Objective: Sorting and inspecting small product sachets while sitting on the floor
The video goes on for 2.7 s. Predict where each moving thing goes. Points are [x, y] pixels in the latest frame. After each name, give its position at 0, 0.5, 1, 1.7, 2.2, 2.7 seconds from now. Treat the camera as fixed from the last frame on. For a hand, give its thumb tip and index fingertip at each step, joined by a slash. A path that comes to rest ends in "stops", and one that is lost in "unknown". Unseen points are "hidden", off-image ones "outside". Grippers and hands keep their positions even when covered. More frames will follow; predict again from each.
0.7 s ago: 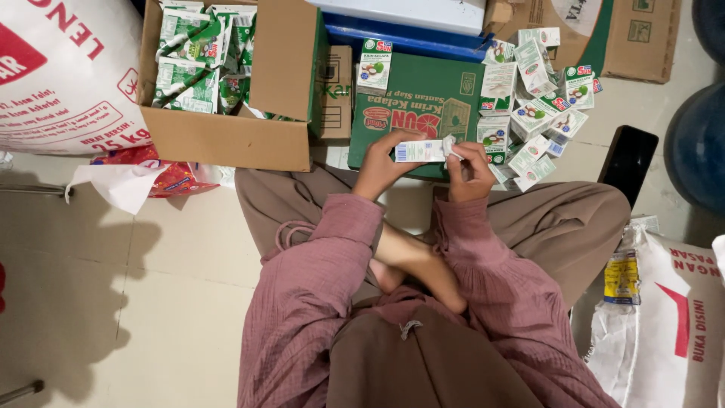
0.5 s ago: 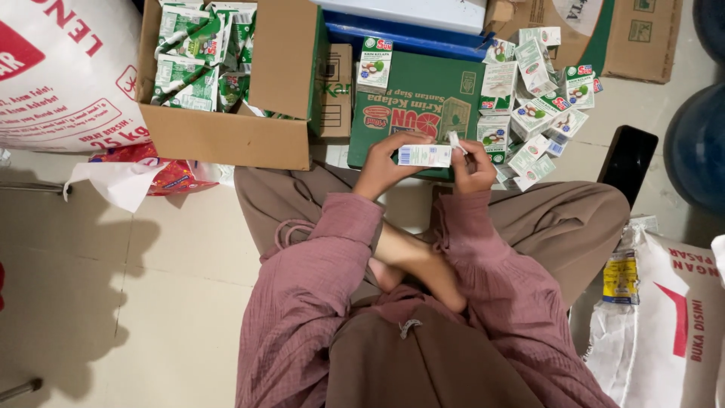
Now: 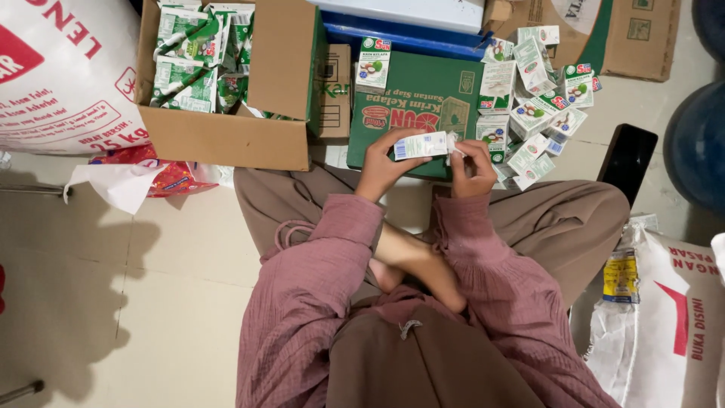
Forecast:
small white and green coconut cream carton: [420, 145] [418, 142] [421, 144] [411, 133] [427, 149] [421, 151]
small crumpled white tissue: [453, 145] [450, 145] [454, 150] [449, 146] [449, 149] [440, 153]
left hand: [430, 161]/[423, 132] [430, 160]/[420, 129] [431, 161]/[422, 132] [409, 141]/[399, 117] [423, 149]/[425, 133] [418, 148]/[419, 121]
right hand: [455, 150]/[454, 145] [451, 152]/[450, 148] [459, 154]/[454, 149] [454, 152]/[452, 146] [446, 154]/[449, 151] [442, 159]/[442, 156]

